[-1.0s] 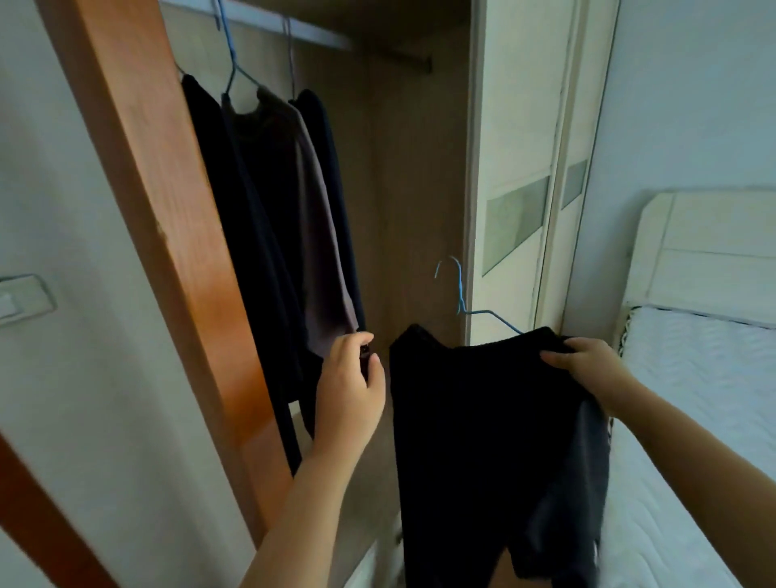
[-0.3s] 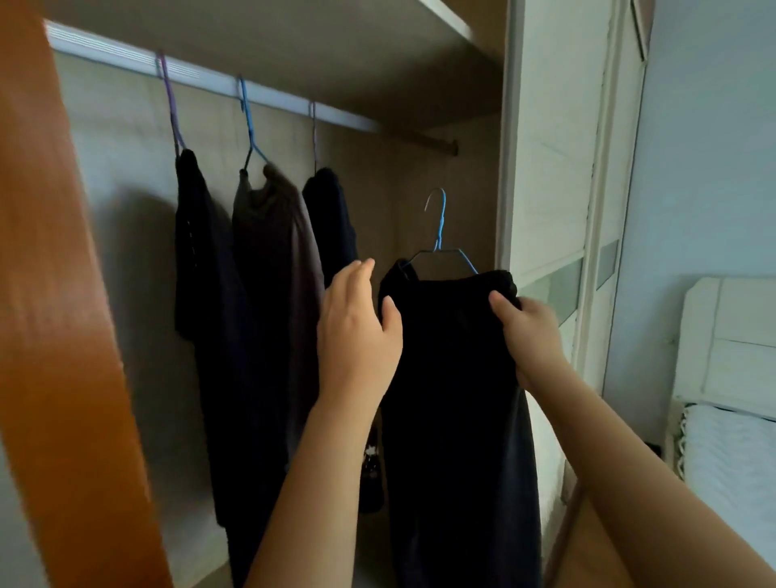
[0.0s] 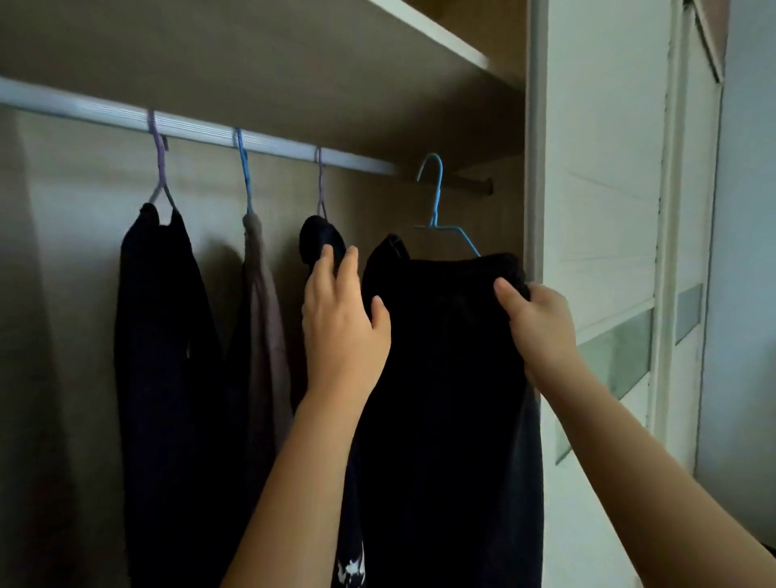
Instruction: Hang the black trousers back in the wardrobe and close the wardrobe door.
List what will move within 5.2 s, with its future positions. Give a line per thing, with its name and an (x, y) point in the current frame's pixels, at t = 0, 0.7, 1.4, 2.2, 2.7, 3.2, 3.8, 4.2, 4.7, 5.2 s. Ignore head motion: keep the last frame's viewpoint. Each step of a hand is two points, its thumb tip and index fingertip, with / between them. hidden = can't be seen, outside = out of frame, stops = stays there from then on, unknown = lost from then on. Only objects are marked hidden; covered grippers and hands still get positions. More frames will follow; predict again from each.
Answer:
black trousers on a blue hanger: (451, 430) (433, 322) (424, 329) (432, 354) (438, 388) (438, 388) (438, 388) (438, 388) hidden hidden
white sliding wardrobe door: (606, 339) (606, 339) (606, 339) (606, 339) (606, 339) (598, 366) (600, 398) (579, 445) (512, 574) outside
left hand: (375, 293)/(350, 239) (350, 254)/(345, 225) (375, 265)/(363, 229) (382, 291)/(365, 249) (388, 376)/(361, 337) (383, 386)/(362, 348) (401, 428)/(384, 390) (303, 550)/(294, 492) outside outside
right hand: (497, 275)/(498, 305) (430, 206)/(428, 222) (418, 228)/(420, 241) (420, 278)/(428, 259) (522, 359)/(540, 338) (519, 380)/(554, 388) (488, 399)/(530, 403) (418, 448)/(467, 426) (286, 563)/(351, 503) outside

